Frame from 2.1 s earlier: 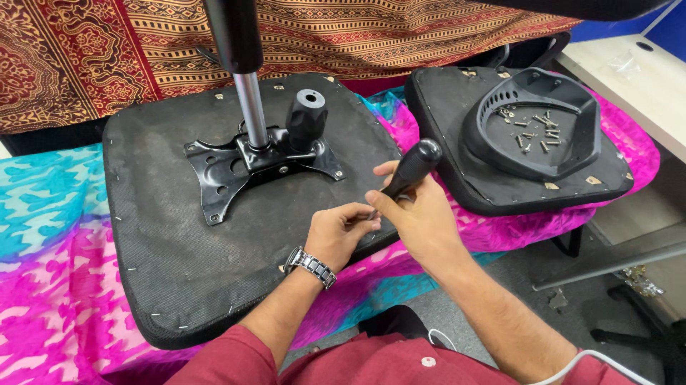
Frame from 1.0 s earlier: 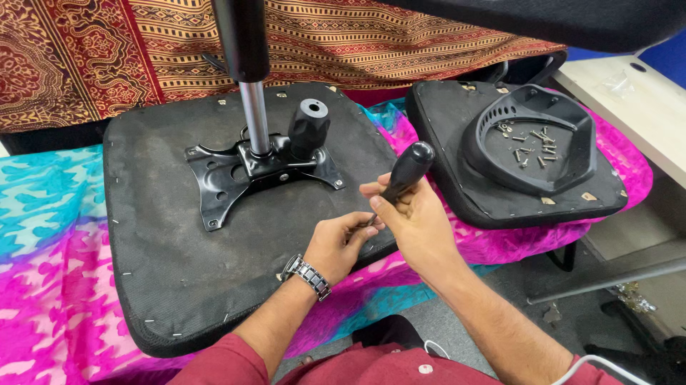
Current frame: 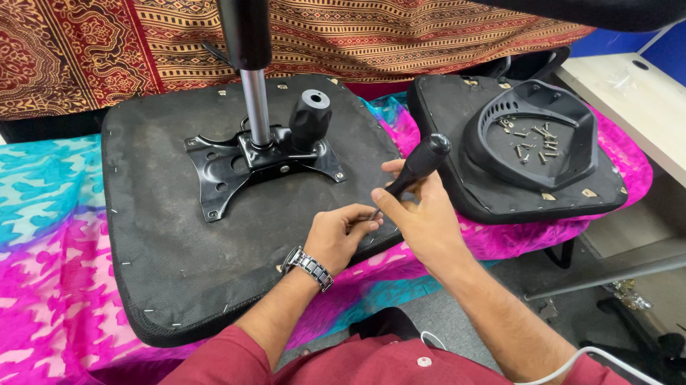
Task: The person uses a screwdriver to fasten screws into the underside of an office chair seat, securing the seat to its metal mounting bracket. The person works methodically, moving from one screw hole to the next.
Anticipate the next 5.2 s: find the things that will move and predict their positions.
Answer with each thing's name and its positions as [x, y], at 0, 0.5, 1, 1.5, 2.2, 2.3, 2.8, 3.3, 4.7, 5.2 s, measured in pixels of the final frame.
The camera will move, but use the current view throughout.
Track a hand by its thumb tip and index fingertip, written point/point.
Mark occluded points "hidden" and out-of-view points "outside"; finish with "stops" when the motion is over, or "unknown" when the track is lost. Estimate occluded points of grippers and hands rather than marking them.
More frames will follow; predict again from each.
black-handled screwdriver: [409, 174] [407, 177] [401, 174] [403, 170] [406, 181] [403, 176] [398, 167] [403, 170] [408, 168] [403, 173]
right hand: [379, 199]/[392, 170] [375, 197]/[384, 170] [381, 196]/[392, 164] [386, 197]/[392, 164] [380, 199]/[390, 172] [383, 199]/[391, 168] [385, 195]/[389, 162] [380, 194]/[387, 164] [384, 193]/[398, 157] [380, 194]/[387, 168]

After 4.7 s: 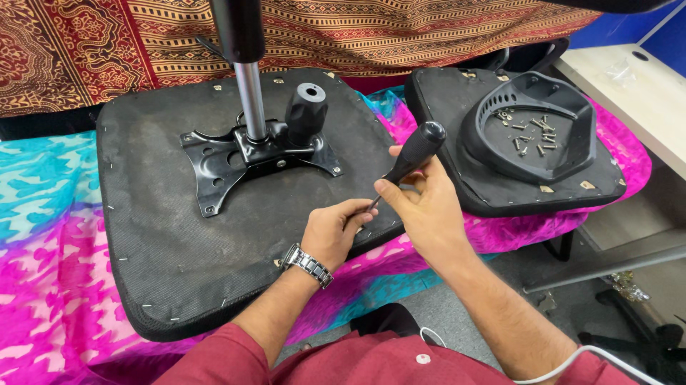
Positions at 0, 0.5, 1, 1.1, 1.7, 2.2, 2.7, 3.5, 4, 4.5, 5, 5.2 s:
black-handled screwdriver: [405, 164] [400, 169] [405, 165] [407, 167] [401, 162] [395, 169] [410, 167] [405, 161] [412, 163] [419, 170] stops
left hand: [368, 214]/[372, 201] [372, 221]/[374, 203] [368, 219]/[372, 203] [369, 221]/[371, 206] [375, 228]/[373, 211] [376, 225]/[375, 207] [367, 221]/[375, 206] [373, 218]/[377, 208] [373, 219]/[374, 210] [372, 222]/[372, 213] [370, 216]/[373, 208] [370, 217]/[370, 209]
right hand: [382, 188]/[396, 153] [377, 190]/[384, 164] [383, 187]/[392, 160] [382, 188]/[393, 159] [379, 185]/[391, 158] [378, 192]/[385, 157] [386, 186]/[396, 150] [388, 184]/[397, 147] [389, 183]/[403, 152] [388, 185]/[398, 162] [394, 182]/[409, 150] [386, 182]/[401, 150]

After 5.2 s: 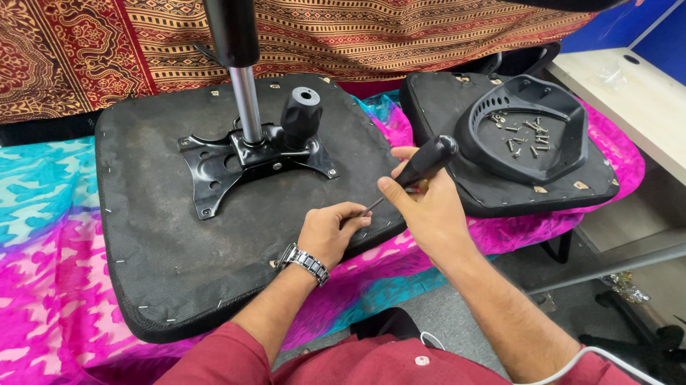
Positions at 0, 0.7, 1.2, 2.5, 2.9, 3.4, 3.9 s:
black-handled screwdriver: [413, 171] [414, 169] [410, 168] [444, 186] [426, 230] [470, 232] [519, 213]
silver screw: hidden hidden hidden hidden [392, 224] [437, 231] [487, 216]
left hand: [366, 218]/[367, 211] [366, 220]/[371, 210] [366, 218]/[368, 207] [357, 215]/[357, 206] [384, 211]/[382, 203] [430, 228]/[428, 220] [487, 219]/[478, 213]
right hand: [381, 184]/[395, 152] [389, 183]/[406, 148] [383, 187]/[399, 160] [421, 185]/[423, 169] [402, 231]/[403, 220] [448, 229]/[445, 227] [503, 211]/[496, 212]

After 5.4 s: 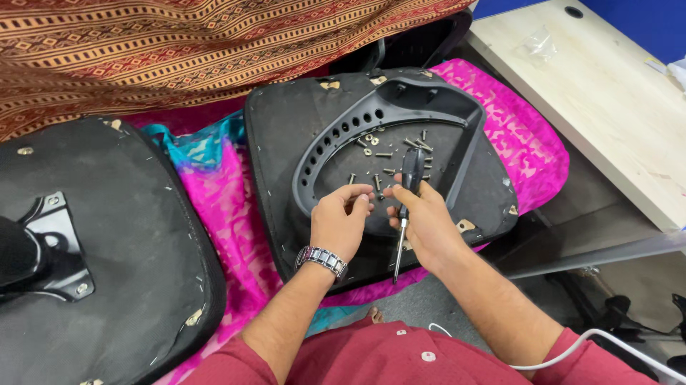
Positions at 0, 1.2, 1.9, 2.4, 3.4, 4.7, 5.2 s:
black-handled screwdriver: [408, 192] [245, 255] [217, 263] [195, 273] [184, 267] [207, 263] [199, 267]
left hand: [364, 196]/[370, 189] [191, 306]/[199, 295] [200, 310]/[205, 295] [214, 304]/[209, 292] [208, 305]/[201, 296] [211, 300]/[211, 288] [212, 302]/[211, 289]
right hand: [397, 187]/[393, 177] [222, 268]/[230, 253] [193, 281]/[203, 261] [176, 292]/[179, 263] [180, 299]/[171, 259] [189, 293]/[191, 244] [184, 297]/[178, 253]

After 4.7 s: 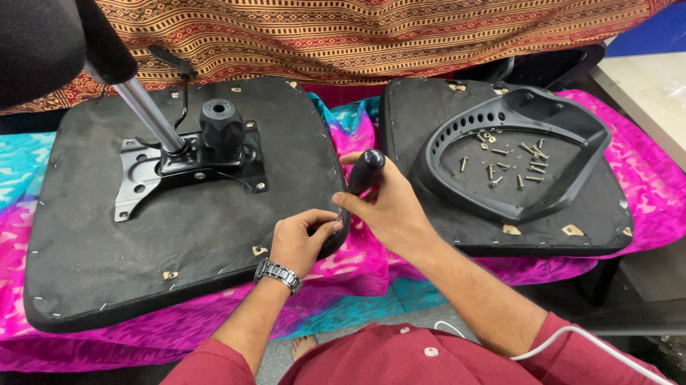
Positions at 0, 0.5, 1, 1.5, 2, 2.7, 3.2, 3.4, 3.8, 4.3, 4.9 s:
black-handled screwdriver: [357, 184] [353, 184] [348, 180] [353, 185] [352, 187] [346, 184] [341, 181] [345, 184] [348, 187] [334, 186] [342, 184]
right hand: [340, 202]/[348, 168] [337, 203]/[340, 171] [336, 197]/[336, 166] [334, 206]/[341, 168] [333, 208]/[335, 174] [334, 210]/[336, 175] [333, 205]/[333, 174] stops

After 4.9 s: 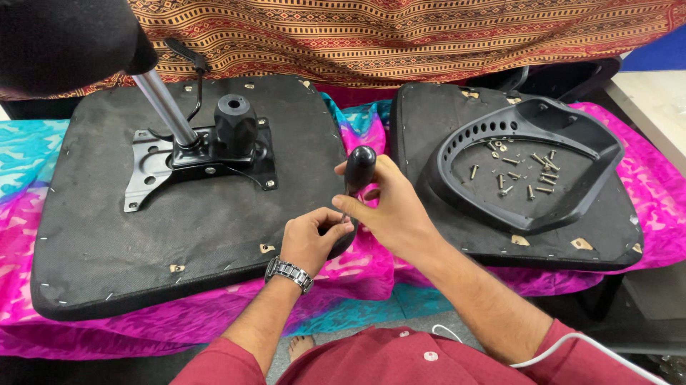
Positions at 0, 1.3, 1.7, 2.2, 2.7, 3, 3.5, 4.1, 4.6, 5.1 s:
black-handled screwdriver: [355, 182] [361, 173] [367, 173] [360, 174] [354, 178] [353, 172] [354, 177] [358, 174] [357, 179] [360, 173]
right hand: [340, 205]/[344, 175] [352, 191]/[353, 163] [352, 192]/[356, 163] [345, 194]/[348, 160] [341, 200]/[345, 168] [341, 199]/[344, 163] [343, 198]/[347, 166] [350, 195]/[346, 159] [342, 202]/[345, 175] [347, 191]/[348, 165]

